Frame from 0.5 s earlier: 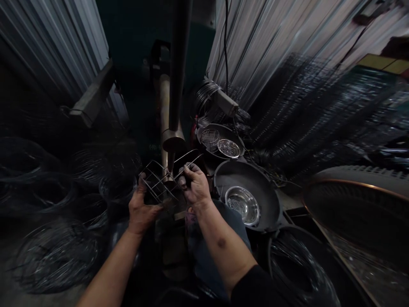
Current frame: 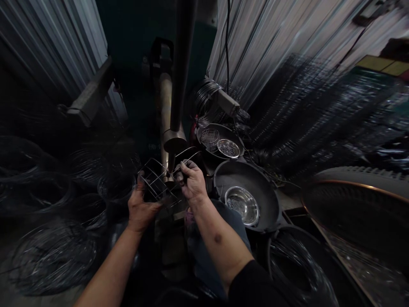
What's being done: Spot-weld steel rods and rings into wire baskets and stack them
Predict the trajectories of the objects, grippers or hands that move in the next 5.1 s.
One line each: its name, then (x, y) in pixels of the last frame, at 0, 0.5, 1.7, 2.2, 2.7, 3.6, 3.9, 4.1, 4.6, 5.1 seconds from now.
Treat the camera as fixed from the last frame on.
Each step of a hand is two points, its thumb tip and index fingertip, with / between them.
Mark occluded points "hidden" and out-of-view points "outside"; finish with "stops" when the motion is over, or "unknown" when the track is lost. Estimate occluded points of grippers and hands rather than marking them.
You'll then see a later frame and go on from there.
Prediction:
wire basket with loop handle: (164, 179) (163, 179) (159, 197) (162, 279) (165, 292) (171, 299) (171, 298) (171, 293) (175, 274) (173, 261)
right hand: (179, 161)/(186, 166) (178, 160)/(184, 164) (176, 180)/(182, 181) (157, 290)/(153, 283) (170, 267)/(169, 269) (184, 247)/(179, 236) (176, 229)/(174, 228) (176, 205)/(175, 204) (179, 193)/(174, 190) (183, 181)/(179, 180)

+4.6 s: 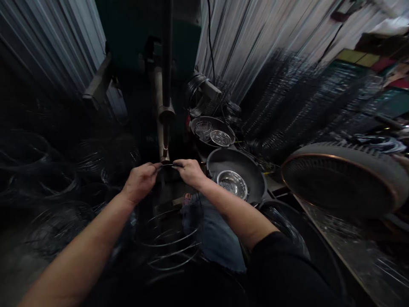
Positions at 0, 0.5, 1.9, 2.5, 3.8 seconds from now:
wire basket with loop handle: (171, 223) (170, 215) (170, 209) (170, 208) (168, 204)
left hand: (161, 169)/(163, 168) (160, 158)/(163, 158) (156, 153)/(162, 153) (156, 153)/(161, 153) (152, 155)/(150, 153)
right hand: (173, 166)/(169, 164) (176, 157)/(173, 158) (176, 152)/(172, 151) (176, 153)/(172, 151) (178, 151)/(182, 150)

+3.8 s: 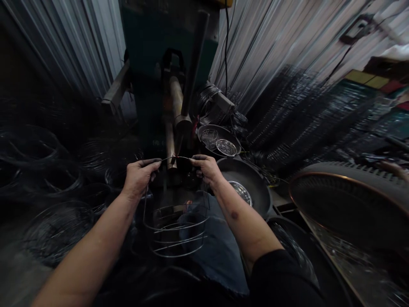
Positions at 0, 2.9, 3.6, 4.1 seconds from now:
wire basket with loop handle: (176, 215) hidden (157, 199) (158, 186)
short steel rod: hidden hidden (180, 188) (179, 176)
right hand: (188, 159)/(192, 158) (232, 203)/(234, 201) (180, 189)/(182, 190) (179, 177)/(181, 180)

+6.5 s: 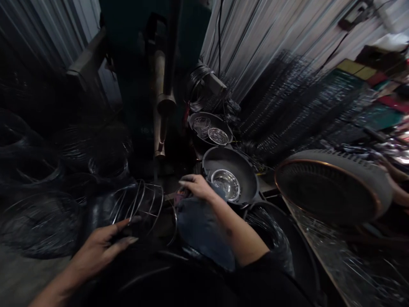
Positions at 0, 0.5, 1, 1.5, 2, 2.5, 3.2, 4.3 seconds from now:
wire basket with loop handle: (141, 207) (154, 200) (157, 192) (142, 191) (138, 183) (147, 181) (154, 186) (150, 158)
short steel rod: hidden hidden hidden (179, 181) (167, 171) (162, 171) (169, 176) hidden
left hand: (135, 243)/(137, 219) (146, 225)/(143, 211) (151, 192)/(142, 185) (132, 190)/(125, 185) (128, 185)/(121, 180) (132, 189)/(123, 184) (158, 187)/(158, 175) (152, 156)/(151, 151)
right hand: (183, 180)/(183, 180) (221, 181)/(222, 182) (229, 196)/(230, 196) (181, 182)/(182, 184) (168, 174)/(169, 175) (165, 172)/(166, 175) (171, 178)/(172, 180) (163, 148)/(165, 150)

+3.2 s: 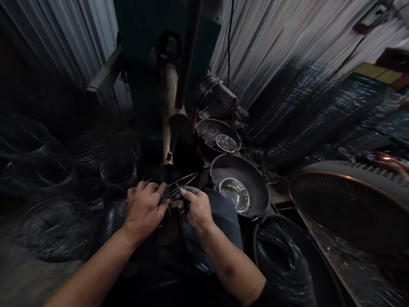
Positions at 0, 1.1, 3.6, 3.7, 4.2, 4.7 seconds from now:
wire basket with loop handle: (163, 196) (160, 168) hidden hidden hidden hidden
left hand: (167, 197)/(166, 185) (162, 166)/(161, 161) outside (45, 264)/(30, 252) (74, 230)/(68, 225) (28, 239)/(30, 241)
right hand: (180, 189)/(181, 191) (172, 158)/(174, 160) (177, 231)/(176, 232) (179, 230)/(178, 227) (175, 234)/(170, 235) (176, 236)/(173, 236)

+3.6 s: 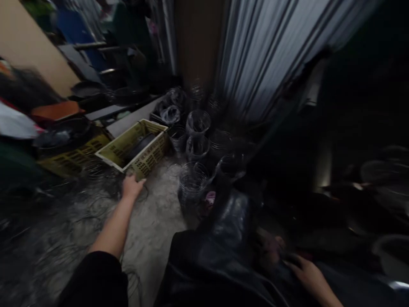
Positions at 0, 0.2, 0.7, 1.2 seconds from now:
left hand: (144, 180)/(137, 174) (192, 191)/(190, 180) (205, 184)/(202, 179) (197, 174)/(194, 175)
right hand: (287, 261)/(282, 260) (290, 263)/(284, 257) (284, 262)/(274, 255) (282, 264)/(273, 258)

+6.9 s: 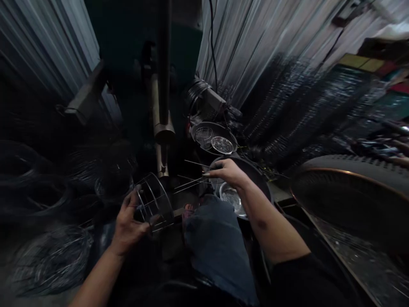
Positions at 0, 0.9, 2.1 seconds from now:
wire basket with protruding rods: (157, 200) (153, 184) (158, 180)
left hand: (156, 213)/(139, 185) (156, 196)/(141, 169) (156, 190)/(143, 164)

